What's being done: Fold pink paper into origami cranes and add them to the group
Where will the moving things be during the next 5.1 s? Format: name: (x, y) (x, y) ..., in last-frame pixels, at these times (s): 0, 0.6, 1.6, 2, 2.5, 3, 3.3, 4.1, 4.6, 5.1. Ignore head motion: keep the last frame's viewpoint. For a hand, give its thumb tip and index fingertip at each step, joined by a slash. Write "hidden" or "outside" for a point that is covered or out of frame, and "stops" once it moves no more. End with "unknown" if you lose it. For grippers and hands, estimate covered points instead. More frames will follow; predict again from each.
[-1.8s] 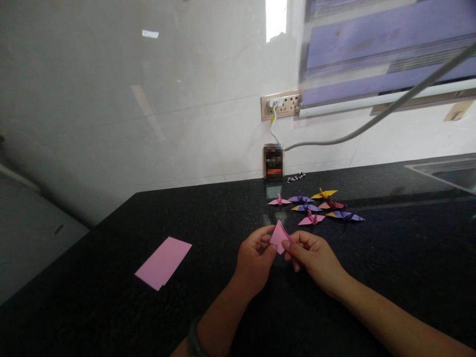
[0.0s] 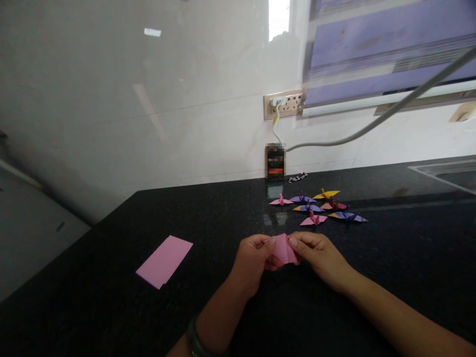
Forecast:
partly folded pink origami paper: (283, 249) (288, 251) (286, 248) (280, 242) (287, 241) (288, 241) (288, 244) (293, 254) (294, 257) (277, 246)
left hand: (276, 236)/(279, 246) (286, 248)/(286, 242) (286, 249)/(288, 244) (280, 240)/(282, 236) (276, 235)/(286, 239) (278, 237)/(290, 244) (281, 237)/(293, 243) (289, 246)/(296, 251) (290, 248)/(297, 255) (275, 238)/(276, 238)
right hand: (290, 241)/(289, 255) (290, 249)/(281, 237) (287, 250)/(283, 252) (289, 270)/(274, 245) (291, 244)/(283, 246) (291, 247)/(287, 262) (292, 244)/(293, 246) (291, 241)/(292, 252) (291, 240)/(287, 247) (291, 239)/(283, 235)

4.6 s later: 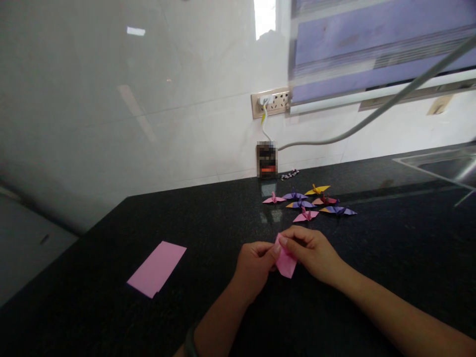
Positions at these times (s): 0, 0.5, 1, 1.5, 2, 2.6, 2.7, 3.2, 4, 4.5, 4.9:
partly folded pink origami paper: (285, 256) (268, 245) (267, 239) (271, 241) (272, 240) (277, 245) (277, 246) (273, 242) (268, 240) stops
left hand: (281, 247)/(289, 254) (267, 238)/(267, 238) (269, 238)/(266, 235) (275, 241)/(275, 235) (278, 246)/(277, 239) (278, 252)/(283, 241) (278, 254)/(284, 242) (275, 249)/(276, 238) (275, 245)/(276, 241) (268, 237)/(274, 240) (271, 236)/(277, 238)
right hand: (282, 239)/(279, 246) (282, 237)/(274, 234) (278, 245)/(279, 237) (279, 241)/(274, 240) (279, 241)/(274, 242) (279, 241)/(279, 244) (281, 237)/(281, 242) (276, 244)/(276, 246) (281, 237)/(278, 241) (278, 243)/(276, 241) (277, 249)/(276, 246)

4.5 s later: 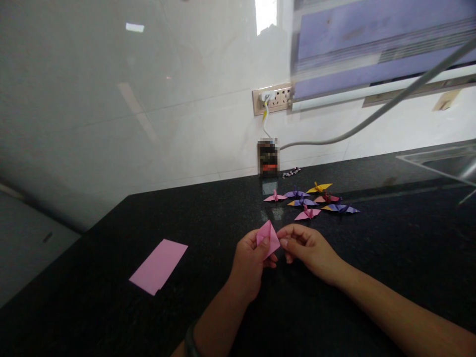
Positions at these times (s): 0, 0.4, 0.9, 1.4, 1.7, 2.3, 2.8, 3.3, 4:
left hand: (270, 235)/(276, 237) (273, 234)/(279, 235) (280, 240)/(277, 230) (278, 246)/(276, 229) (280, 245)/(276, 230) (278, 246)/(275, 228) (278, 246)/(276, 228) (278, 246)/(274, 228) (271, 239)/(262, 223)
right hand: (280, 241)/(278, 239) (279, 247)/(278, 243) (280, 242)/(280, 241) (282, 239)/(283, 244) (281, 240)/(279, 239) (283, 237)/(279, 238) (289, 227)/(289, 240) (282, 236)/(283, 245) (282, 237)/(287, 242)

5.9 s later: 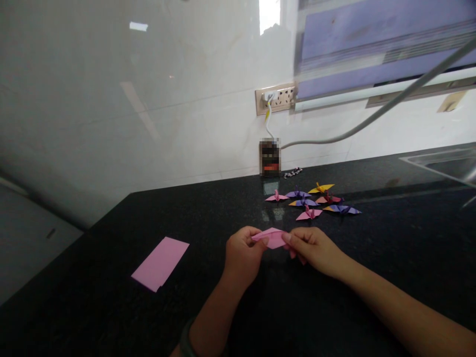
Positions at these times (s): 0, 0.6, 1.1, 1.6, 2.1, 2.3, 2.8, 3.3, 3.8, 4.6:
partly folded pink origami paper: (272, 238) (273, 248) (278, 250) (279, 252) (277, 246) (277, 246) (273, 237) (286, 242) stops
left hand: (267, 239)/(267, 239) (266, 232)/(268, 237) (271, 235)/(275, 238) (275, 237)/(276, 240) (269, 233)/(270, 235) (267, 233)/(270, 236) (266, 231)/(266, 233) (283, 243)/(284, 240) stops
right hand: (285, 238)/(291, 255) (287, 231)/(289, 249) (279, 240)/(279, 250) (279, 244)/(284, 253) (283, 239)/(282, 254) (284, 241)/(283, 255) (282, 244)/(278, 237) (287, 241)/(283, 239) (292, 243)/(284, 242) (293, 243)/(280, 235)

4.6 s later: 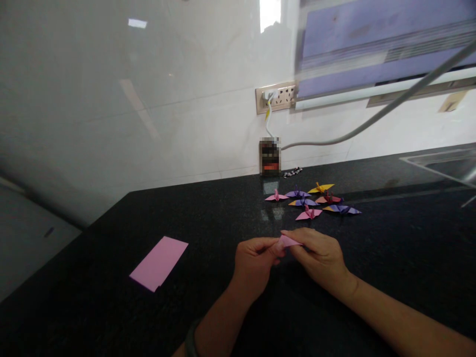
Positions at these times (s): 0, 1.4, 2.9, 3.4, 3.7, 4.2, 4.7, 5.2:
left hand: (284, 244)/(287, 242) (277, 237)/(281, 244) (283, 241)/(284, 253) (282, 241)/(284, 252) (281, 241)/(284, 252) (279, 241)/(284, 241) (276, 242)/(279, 245) (275, 236)/(275, 244)
right hand: (292, 243)/(280, 235) (288, 236)/(281, 234) (282, 244)/(283, 242) (287, 234)/(285, 247) (298, 225)/(287, 246) (289, 233)/(288, 237) (287, 240)/(281, 247) (281, 243)/(280, 252)

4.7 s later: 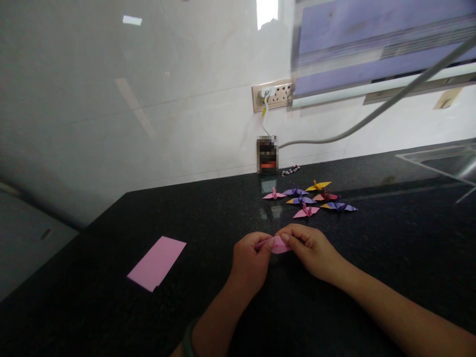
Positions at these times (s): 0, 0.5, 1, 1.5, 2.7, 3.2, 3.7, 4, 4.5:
partly folded pink origami paper: (279, 244) (273, 244) (271, 239) (264, 236) (279, 241) (275, 234) (277, 234) (276, 235) (276, 238)
left hand: (273, 240)/(276, 243) (272, 234)/(272, 242) (262, 230)/(267, 242) (246, 221)/(254, 235) (285, 248)/(287, 234) (279, 242)/(280, 236) (276, 236)/(283, 236) (282, 242)/(284, 236) (282, 243)/(284, 235)
right hand: (283, 237)/(278, 245) (278, 240)/(277, 250) (276, 244)/(278, 253) (281, 244)/(280, 257) (283, 233)/(281, 240) (286, 242)/(274, 224) (287, 228)/(281, 231) (288, 233)/(280, 224) (291, 234)/(282, 230)

